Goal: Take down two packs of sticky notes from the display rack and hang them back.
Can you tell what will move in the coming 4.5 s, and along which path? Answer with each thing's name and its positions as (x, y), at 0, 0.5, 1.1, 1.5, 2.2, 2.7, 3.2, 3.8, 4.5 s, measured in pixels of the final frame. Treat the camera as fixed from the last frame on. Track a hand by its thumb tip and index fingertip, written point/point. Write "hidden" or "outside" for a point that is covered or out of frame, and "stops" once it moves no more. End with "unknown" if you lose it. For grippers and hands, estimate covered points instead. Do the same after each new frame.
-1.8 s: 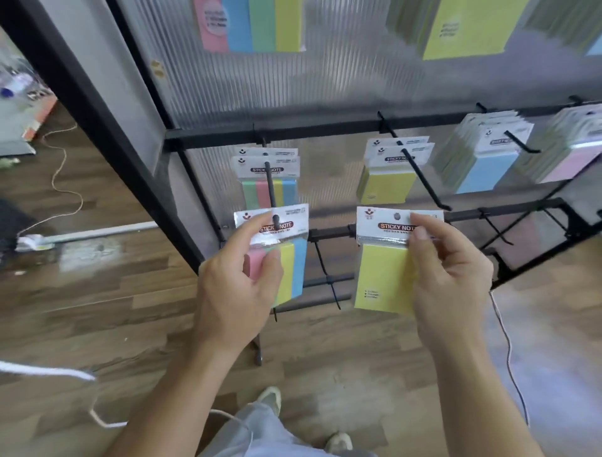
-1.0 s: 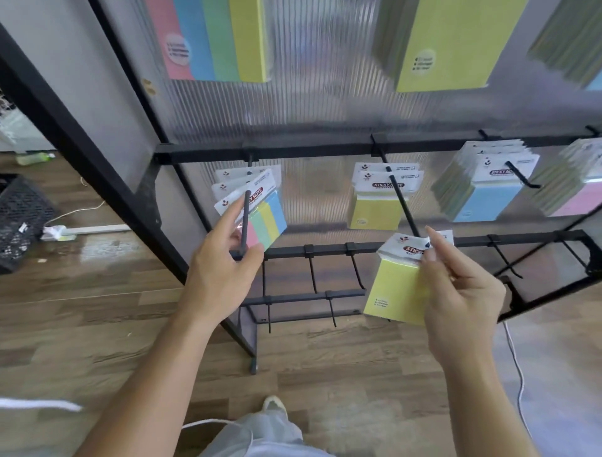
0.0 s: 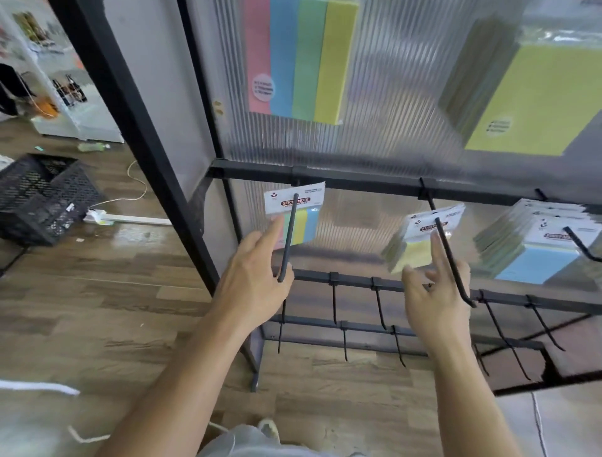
multicolor sticky note pack: (295, 215) (296, 230) hidden hidden hidden hidden hidden hidden hidden
yellow sticky note pack: (421, 240) (407, 269) hidden hidden hidden hidden hidden hidden hidden
left hand: (291, 258)/(281, 204) (216, 382)/(194, 337) outside outside outside outside outside outside outside
right hand: (412, 265)/(434, 233) (296, 339)/(293, 306) (8, 370)/(18, 338) outside outside outside outside outside outside

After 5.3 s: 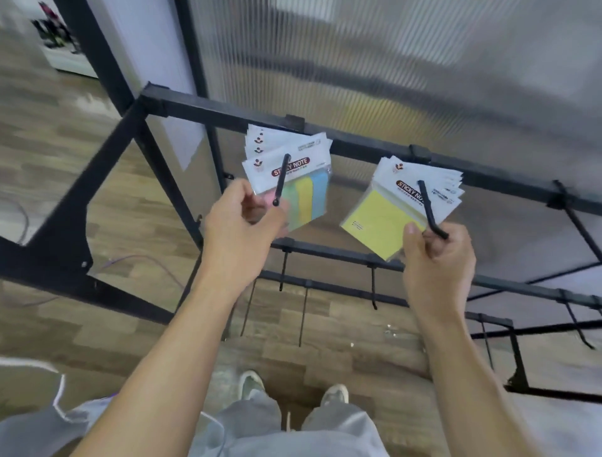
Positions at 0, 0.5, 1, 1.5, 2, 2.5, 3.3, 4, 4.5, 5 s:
multicolor sticky note pack: (294, 187) (281, 241) outside outside outside outside outside outside outside outside
yellow sticky note pack: (395, 213) (423, 269) outside outside outside outside outside outside outside outside
left hand: (281, 203)/(268, 201) (273, 228)/(274, 203) outside outside outside outside outside outside outside outside
right hand: (410, 224)/(421, 229) (472, 266)/(451, 252) outside outside outside outside outside outside outside outside

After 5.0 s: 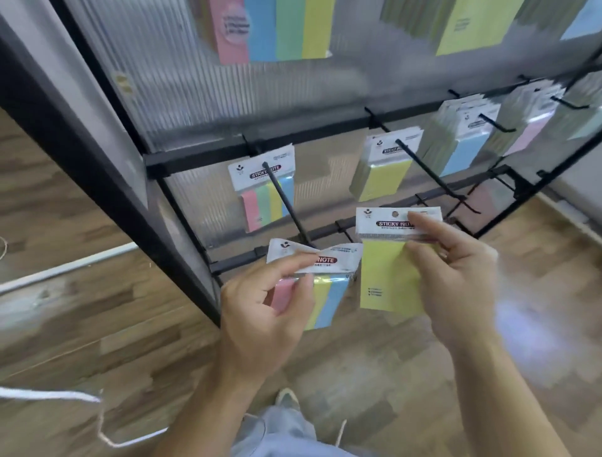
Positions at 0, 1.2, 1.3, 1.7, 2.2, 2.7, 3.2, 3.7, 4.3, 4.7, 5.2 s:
multicolor sticky note pack: (313, 283) (287, 212) (287, 212) (283, 195) (281, 194) (281, 194) hidden hidden hidden hidden hidden
yellow sticky note pack: (395, 260) (393, 242) (388, 238) (357, 187) (356, 171) (356, 171) hidden hidden hidden hidden hidden
left hand: (305, 271)/(317, 252) (299, 237)/(280, 188) (300, 235)/(281, 187) (295, 223)/(287, 193) (293, 251)/(267, 212) (245, 413)/(197, 388) outside outside unknown
right hand: (412, 245)/(408, 211) (471, 223)/(472, 191) (463, 221)/(462, 188) (411, 186)/(407, 146) (387, 209)/(382, 172) (269, 360)/(250, 331) outside outside unknown

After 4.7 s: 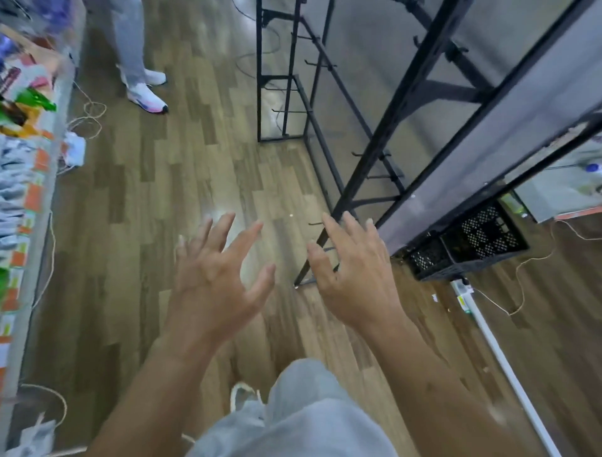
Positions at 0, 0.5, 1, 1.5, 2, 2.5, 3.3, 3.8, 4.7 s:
multicolor sticky note pack: hidden outside outside outside outside outside outside (257, 13) (300, 207)
yellow sticky note pack: hidden outside outside outside outside outside outside (229, 22) (244, 246)
left hand: (272, 266)/(257, 225) (223, 61)/(216, 52) outside outside outside outside outside (264, 5)/outside (311, 194)/(311, 210)
right hand: (315, 242)/(324, 211) (264, 61)/(283, 54) outside outside outside outside outside (226, 28)/(233, 19) (234, 265)/(245, 271)

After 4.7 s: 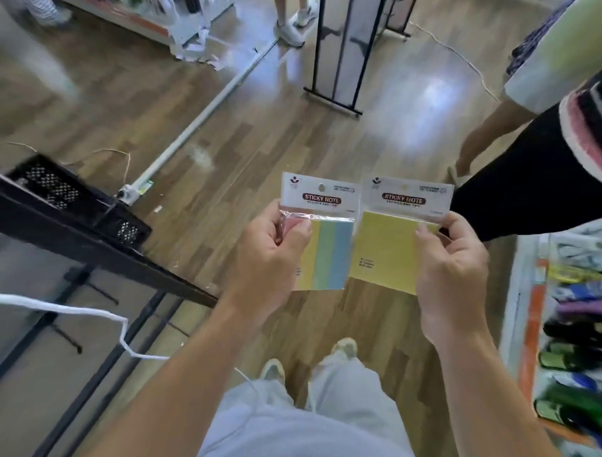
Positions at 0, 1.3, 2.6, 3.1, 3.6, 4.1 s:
multicolor sticky note pack: (318, 232) outside outside outside outside outside
yellow sticky note pack: (398, 236) outside outside outside outside outside
left hand: (305, 225)/(321, 210) outside outside outside outside outside
right hand: (419, 222)/(414, 210) outside outside outside outside outside

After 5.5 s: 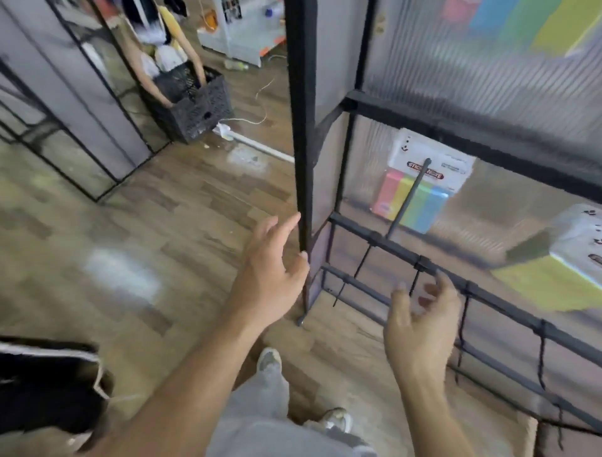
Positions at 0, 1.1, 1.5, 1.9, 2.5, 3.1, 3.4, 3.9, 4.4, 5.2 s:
left hand: (303, 250)/(300, 209) outside outside outside outside outside outside outside outside outside
right hand: (402, 283)/(433, 268) (36, 154)/(47, 137) outside outside outside outside outside outside outside outside

